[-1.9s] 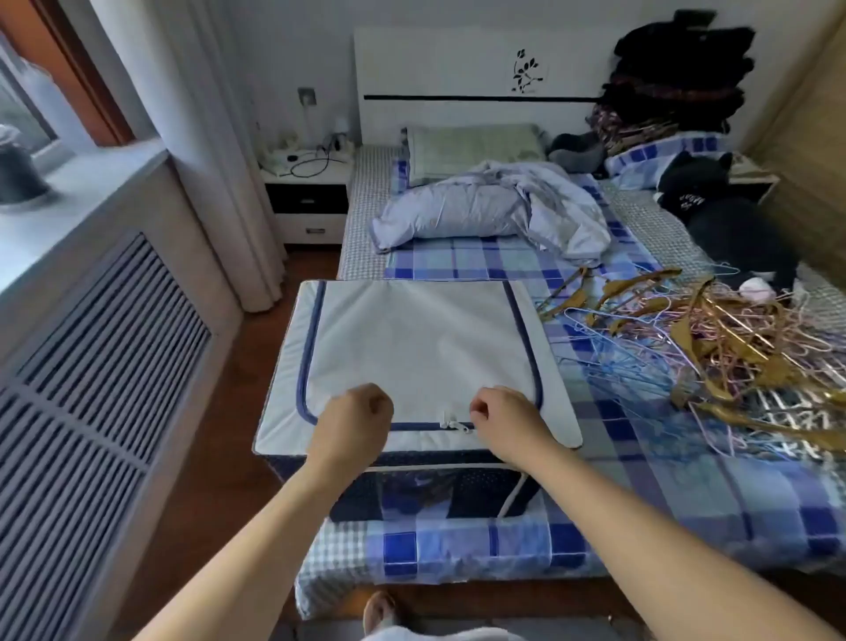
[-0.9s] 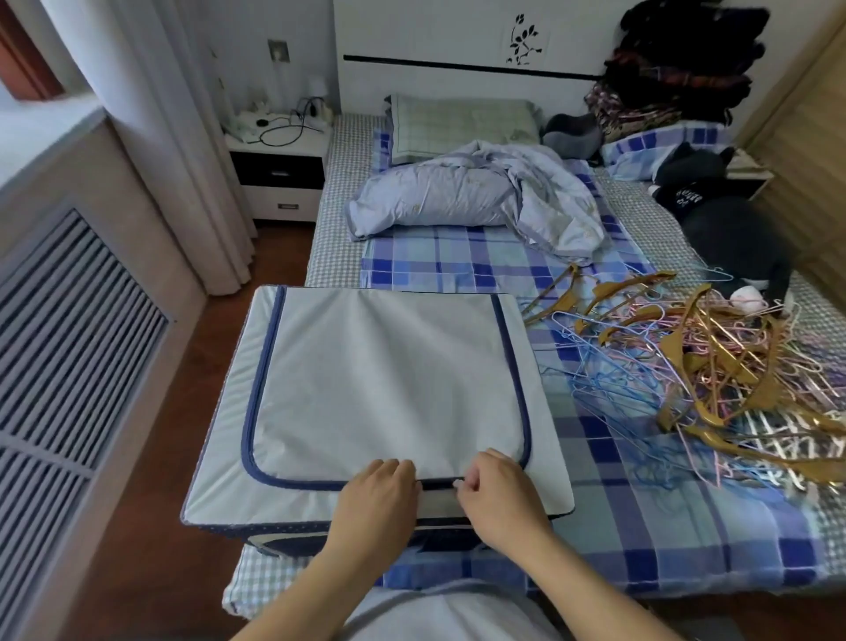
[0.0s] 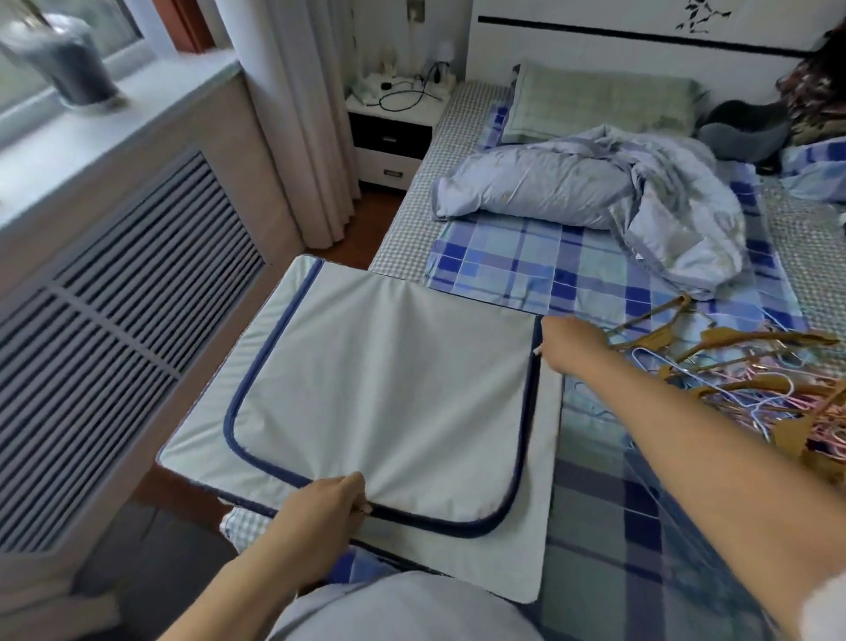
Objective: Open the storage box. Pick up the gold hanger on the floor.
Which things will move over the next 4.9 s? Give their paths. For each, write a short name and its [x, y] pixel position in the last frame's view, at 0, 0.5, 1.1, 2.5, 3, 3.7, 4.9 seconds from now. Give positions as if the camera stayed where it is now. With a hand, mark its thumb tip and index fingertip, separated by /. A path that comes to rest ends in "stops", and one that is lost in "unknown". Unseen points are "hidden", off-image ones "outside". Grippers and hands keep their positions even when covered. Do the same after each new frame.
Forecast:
fabric storage box with zippered lid: [383, 410] [381, 404] [376, 402] [323, 359] [340, 298] [398, 332] [416, 422]
left hand: [367, 501]/[353, 508] [350, 510]/[344, 520] [306, 479]/[302, 490] [283, 427]/[338, 369] [299, 235]/[310, 241] [334, 306]/[348, 261] outside
right hand: [553, 351]/[552, 346] [530, 345]/[520, 328] [363, 497]/[367, 493] [355, 455]/[359, 454] [438, 337]/[436, 315] [522, 324]/[520, 289] outside

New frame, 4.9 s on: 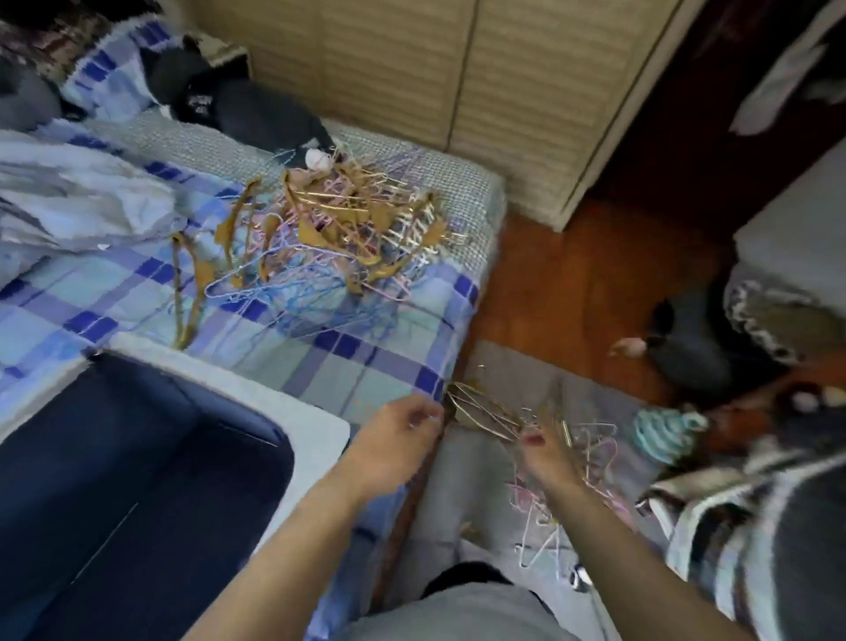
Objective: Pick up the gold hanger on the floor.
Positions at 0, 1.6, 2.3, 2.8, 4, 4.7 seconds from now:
gold hanger: [473, 416] [473, 416] [496, 398] [504, 393] [497, 389] [489, 392]
gold hanger: [482, 400] [482, 400] [482, 400] [482, 400] [529, 363] [500, 389]
left hand: [431, 425]/[445, 427] [466, 443]/[462, 437] [480, 414]/[481, 401] [501, 391]/[493, 394] [498, 359]/[502, 357] [487, 361]/[493, 362]
right hand: [523, 451]/[518, 445] [533, 443]/[530, 441] [525, 421]/[526, 412] [538, 395]/[550, 380] [525, 384]/[530, 384] [499, 416]/[500, 414]

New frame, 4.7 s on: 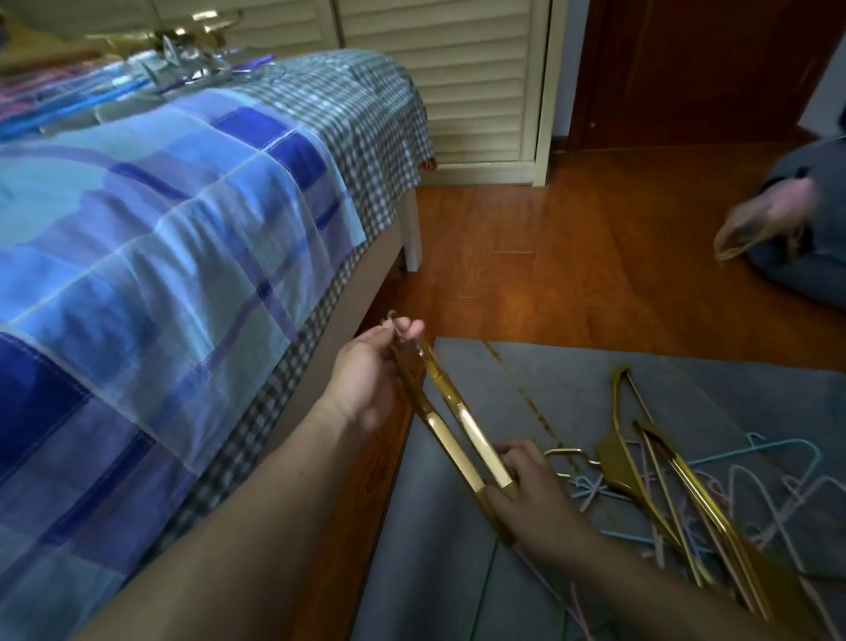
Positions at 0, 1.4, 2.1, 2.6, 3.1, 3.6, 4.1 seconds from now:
gold hanger: [430, 416] [464, 419] [459, 470] [437, 464] [443, 450] [447, 490] [457, 457]
gold hanger: [452, 397] [512, 424] [487, 461] [460, 467] [464, 452] [472, 492] [480, 446]
gold hanger: [747, 555] [747, 555] [760, 594] [756, 524] [603, 325] [483, 331] [536, 345]
left hand: [394, 326]/[412, 325] [488, 344]/[484, 370] [497, 343]/[493, 377] [456, 354]/[465, 376] [441, 294]/[471, 346] [479, 354]/[486, 373] [456, 357]/[474, 368]
right hand: [483, 485]/[487, 478] [600, 370]/[591, 377] [635, 486]/[654, 463] [707, 435]/[706, 426] [553, 298]/[546, 302] [492, 396]/[470, 384] [524, 306]/[513, 330]

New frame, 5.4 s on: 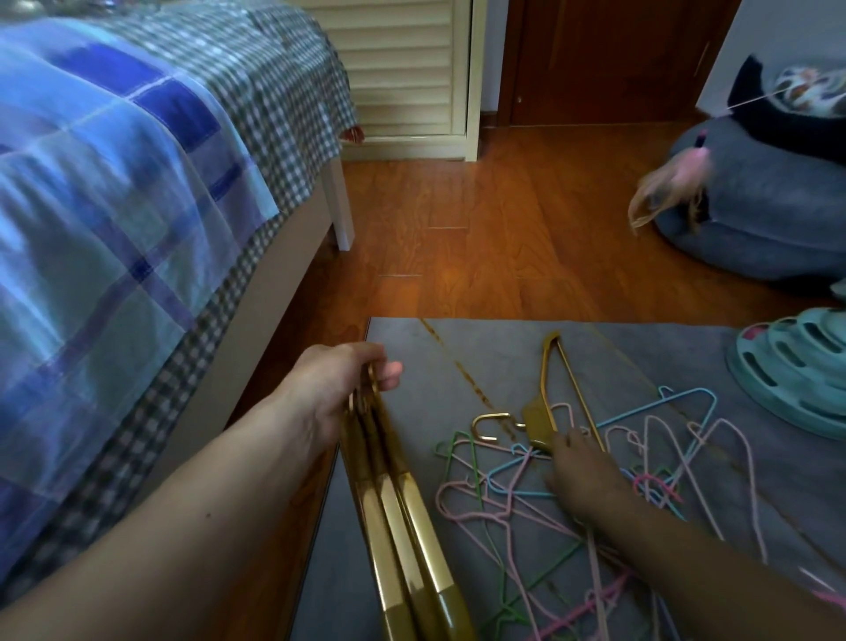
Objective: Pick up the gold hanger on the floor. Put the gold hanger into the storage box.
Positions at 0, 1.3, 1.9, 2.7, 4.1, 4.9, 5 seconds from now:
gold hanger: [362, 469] [292, 465] [362, 444] [379, 540] hidden hidden hidden
gold hanger: [381, 469] [310, 464] [384, 444] [397, 530] hidden hidden hidden
gold hanger: [399, 463] [311, 463] [363, 441] [397, 527] hidden hidden hidden
gold hanger: [546, 426] [523, 315] [427, 410] [419, 516] hidden hidden hidden
left hand: [388, 353]/[390, 360] [338, 361]/[343, 376] [370, 323]/[383, 338] [412, 413]/[427, 423] unknown
right hand: [554, 466]/[556, 442] [583, 312]/[570, 308] [469, 365]/[453, 366] [423, 455]/[418, 449] unknown

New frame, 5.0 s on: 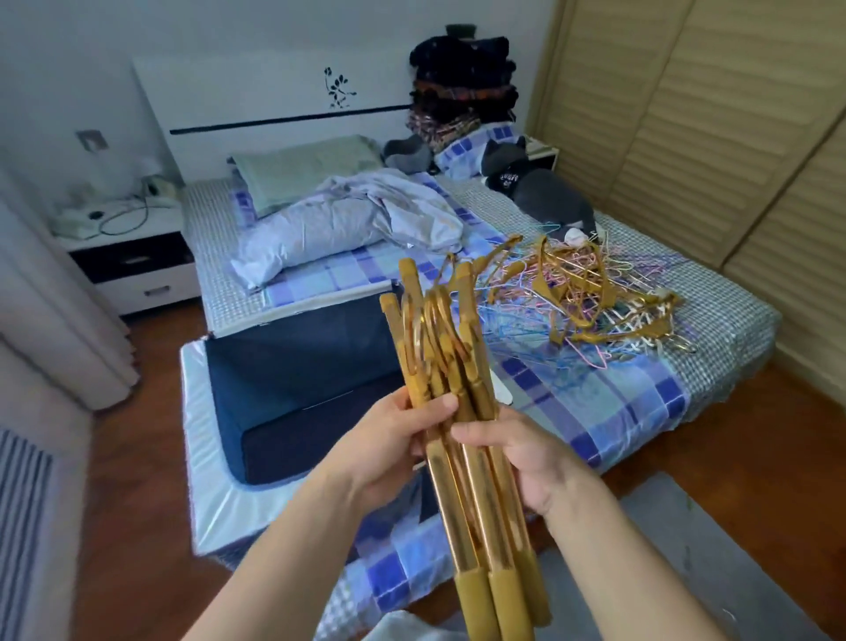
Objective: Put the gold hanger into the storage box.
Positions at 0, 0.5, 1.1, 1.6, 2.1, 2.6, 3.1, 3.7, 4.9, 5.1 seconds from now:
gold hanger: [420, 403] [217, 417] [168, 432] [252, 374] [221, 398] [185, 450] [199, 443] [186, 442] [189, 441] [204, 409]
gold hanger: [439, 390] [235, 404] [184, 418] [261, 359] [229, 384] [190, 438] [205, 432] [190, 431] [196, 429] [207, 396]
gold hanger: [459, 394] [264, 397] [201, 414] [271, 359] [298, 355] [317, 385] [333, 409] [338, 428] [339, 418] [339, 418]
gold hanger: [481, 390] [287, 390] [346, 325] [291, 350] [309, 342] [327, 363] [338, 396] [338, 420] [342, 414] [342, 414]
left hand: [468, 403]/[470, 398] [269, 398]/[271, 386] [204, 385]/[200, 396] [281, 339]/[271, 343] [247, 356]/[234, 375] [205, 410]/[198, 429] [222, 404]/[214, 428] [199, 404]/[194, 423] [209, 403]/[201, 420] [223, 373]/[211, 389]
right hand: [451, 433]/[425, 414] [245, 422]/[234, 422] [340, 331]/[358, 341] [275, 361]/[265, 349] [302, 355]/[291, 352] [358, 379]/[352, 374] [368, 401]/[366, 396] [369, 402]/[348, 401] [355, 449]/[359, 454] [301, 367]/[293, 376]

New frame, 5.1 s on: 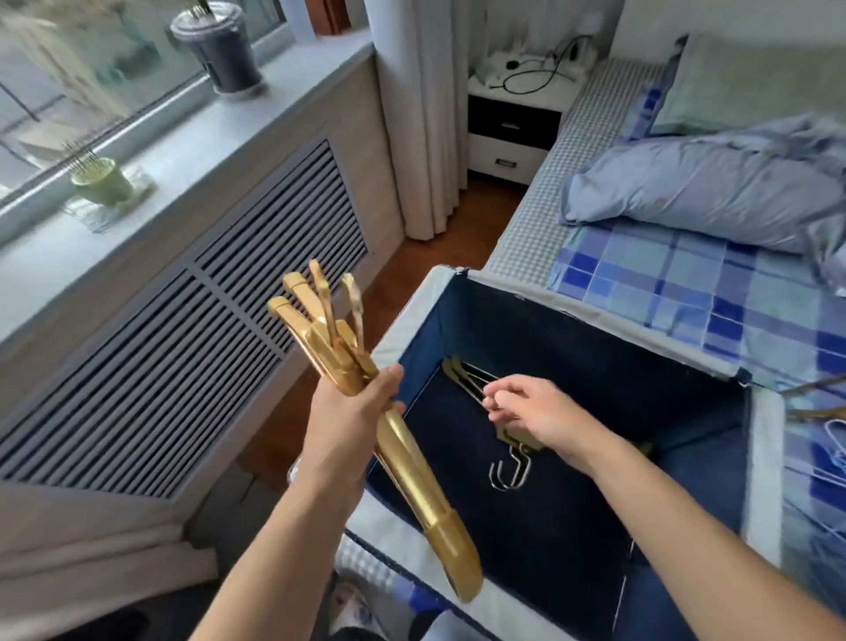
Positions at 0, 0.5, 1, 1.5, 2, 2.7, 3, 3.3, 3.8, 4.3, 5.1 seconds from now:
gold hanger: [354, 390] [443, 350] [478, 395] [506, 422] [492, 498] [471, 509] [471, 512] [469, 516] [473, 526] [471, 522] [479, 526]
gold hanger: [369, 377] [486, 338] [462, 367] [501, 402] [493, 484] [473, 497] [474, 499] [473, 502] [471, 511] [475, 511] [483, 514]
left hand: [399, 366]/[381, 369] [500, 409]/[496, 382] [427, 428]/[426, 378] [454, 420]/[459, 377] [367, 449]/[361, 386] [364, 453]/[358, 390] [365, 454]/[357, 391] [362, 457]/[357, 394] [361, 464]/[356, 401] [398, 446]/[410, 407] [437, 520]/[454, 504]
right hand: [501, 397]/[484, 398] [511, 332]/[491, 245] [507, 404]/[512, 393] [541, 453]/[544, 419] [531, 522]/[535, 487] [483, 509]/[512, 490] [512, 536]/[501, 497] [502, 543]/[507, 509] [518, 571]/[510, 528] [497, 546]/[504, 522] [519, 474]/[521, 485]

